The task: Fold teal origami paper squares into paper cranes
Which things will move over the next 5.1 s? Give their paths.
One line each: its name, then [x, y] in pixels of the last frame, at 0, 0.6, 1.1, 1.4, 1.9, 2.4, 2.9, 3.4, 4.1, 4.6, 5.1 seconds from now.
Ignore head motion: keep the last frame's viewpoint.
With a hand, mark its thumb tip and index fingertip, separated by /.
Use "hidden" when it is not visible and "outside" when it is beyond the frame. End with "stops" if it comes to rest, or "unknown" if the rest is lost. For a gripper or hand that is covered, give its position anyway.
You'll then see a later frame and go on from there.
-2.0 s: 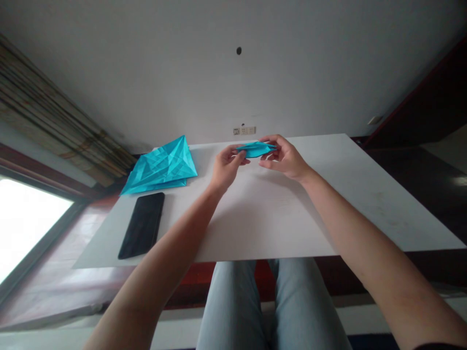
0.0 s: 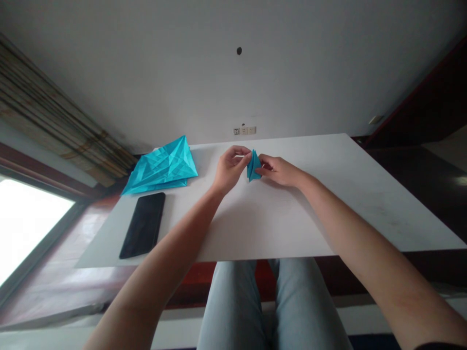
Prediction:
teal origami paper crane: [254, 167] [254, 164] [253, 168] [257, 153] [255, 149] [255, 156] [253, 151] [258, 154] [253, 156] [255, 155] [256, 166]
left hand: [255, 152]/[247, 155] [254, 155]/[247, 149] [253, 152]/[248, 155] [256, 157]/[242, 150] [256, 157]/[253, 156] [259, 162]/[252, 158] [254, 152]/[251, 159] [261, 162]/[253, 159] [245, 147]/[251, 156] [259, 162]/[242, 151] [242, 148]/[243, 149]
right hand: [253, 172]/[257, 170] [252, 169]/[258, 168] [252, 172]/[259, 171] [256, 159]/[261, 147] [258, 157]/[259, 149] [256, 161]/[258, 152] [259, 156]/[256, 149] [254, 160]/[262, 142] [259, 155]/[256, 157] [253, 161]/[260, 158] [253, 164]/[256, 166]

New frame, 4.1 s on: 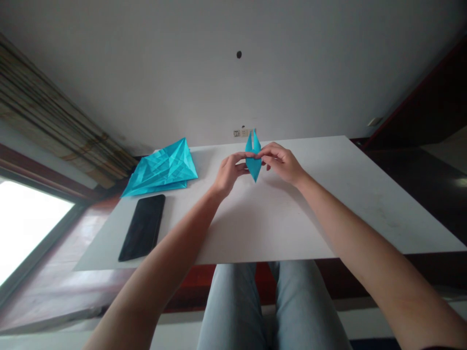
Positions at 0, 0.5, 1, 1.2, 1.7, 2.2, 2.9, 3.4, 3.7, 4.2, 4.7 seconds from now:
teal origami paper crane: [253, 158] [255, 157] [256, 169] [256, 169] [256, 171] [256, 172] [256, 170] [256, 168] [264, 158] [308, 143] [330, 145]
left hand: [245, 149]/[251, 158] [259, 164]/[242, 153] [242, 150]/[243, 151] [242, 150]/[240, 151] [245, 152]/[240, 153] [244, 147]/[251, 154] [250, 151]/[246, 148] [243, 144]/[239, 142] [242, 150]/[237, 149] [244, 150]/[242, 153] [246, 152]/[246, 156]
right hand: [259, 157]/[256, 159] [253, 163]/[260, 160] [253, 166]/[255, 168] [253, 167]/[256, 168] [252, 170]/[256, 170] [253, 169]/[256, 171] [253, 168]/[255, 168] [252, 165]/[258, 166] [263, 152]/[269, 151] [314, 140]/[319, 141] [341, 140]/[360, 136]

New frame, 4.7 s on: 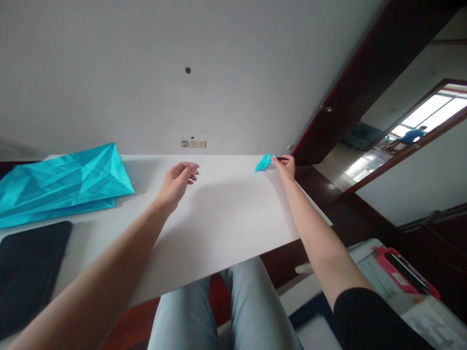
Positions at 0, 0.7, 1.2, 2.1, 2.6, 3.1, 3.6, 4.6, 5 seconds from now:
creased teal origami paper square: [69, 185] [42, 185] [63, 168] [208, 172] [214, 183] [212, 185] [211, 172] [214, 176] [213, 177]
right hand: [271, 159]/[281, 157] [115, 178]/[133, 182] [118, 160]/[128, 160] [224, 172]/[223, 166] [230, 170]/[231, 175] [230, 160]/[224, 170] [215, 176]/[218, 180] [219, 172]/[221, 172] [217, 172]/[223, 175]

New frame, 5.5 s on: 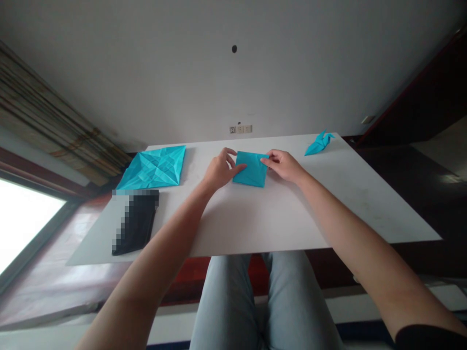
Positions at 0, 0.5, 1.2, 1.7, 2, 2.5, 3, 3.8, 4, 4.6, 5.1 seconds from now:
creased teal origami paper square: [250, 168] [254, 178] [251, 176] [253, 177] [253, 174] [253, 178] [252, 186] [256, 185] [259, 183] [249, 192] [254, 165]
left hand: [244, 165]/[237, 160] [249, 184]/[251, 168] [246, 176]/[245, 168] [244, 176]/[243, 172] [242, 166]/[240, 158] [245, 178]/[244, 157] [244, 176]/[251, 174] [254, 194]/[257, 174] [256, 199]/[258, 173] [250, 181]/[244, 175] [243, 162]/[244, 157]
right hand: [257, 160]/[262, 162] [259, 180]/[254, 168] [257, 187]/[251, 171] [254, 187]/[253, 172] [255, 167]/[258, 167] [260, 172]/[262, 151] [260, 170]/[258, 164] [267, 174]/[263, 161] [269, 167]/[264, 156] [261, 181]/[260, 171] [268, 149]/[270, 145]

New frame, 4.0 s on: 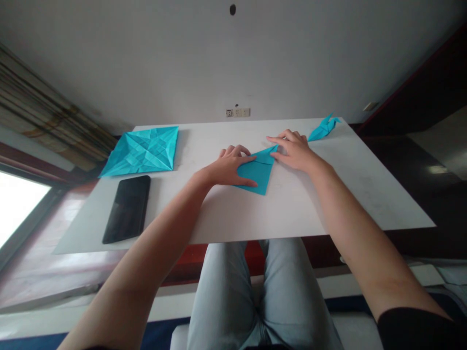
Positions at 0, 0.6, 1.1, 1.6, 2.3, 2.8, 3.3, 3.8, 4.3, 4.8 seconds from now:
creased teal origami paper square: [259, 170] [248, 179] [255, 150] [244, 147] [248, 154] [253, 158] [254, 164] [256, 168] [258, 165] [248, 160]
left hand: [256, 186]/[258, 159] [250, 168]/[243, 161] [243, 146]/[244, 141] [224, 141]/[216, 128] [237, 155]/[237, 141] [245, 158]/[250, 151] unknown
right hand: [269, 153]/[265, 141] [261, 168]/[260, 157] [272, 131]/[273, 128] [265, 159]/[268, 156] [255, 166]/[249, 161] [257, 166]/[249, 146] [255, 168]/[247, 158] [254, 181]/[250, 147] [255, 174]/[260, 142] [259, 162]/[255, 152]

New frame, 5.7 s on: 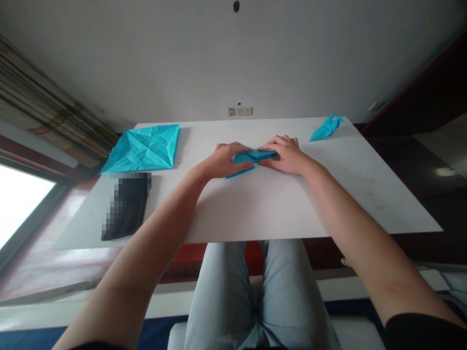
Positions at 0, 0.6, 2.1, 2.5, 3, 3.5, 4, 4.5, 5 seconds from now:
left hand: [251, 164]/[254, 154] [242, 164]/[257, 154] [240, 150]/[251, 140] [240, 150]/[255, 149] [255, 163]/[255, 146] [240, 156]/[249, 146] [252, 169]/[254, 153] [246, 152]/[246, 154] [248, 152]/[243, 154]
right hand: [257, 161]/[256, 152] [256, 164]/[256, 149] [267, 149]/[258, 142] [272, 149]/[258, 143] [266, 156]/[261, 150] [263, 156]/[257, 152] [259, 166]/[256, 155] [258, 167]/[258, 157] [262, 153]/[260, 158]

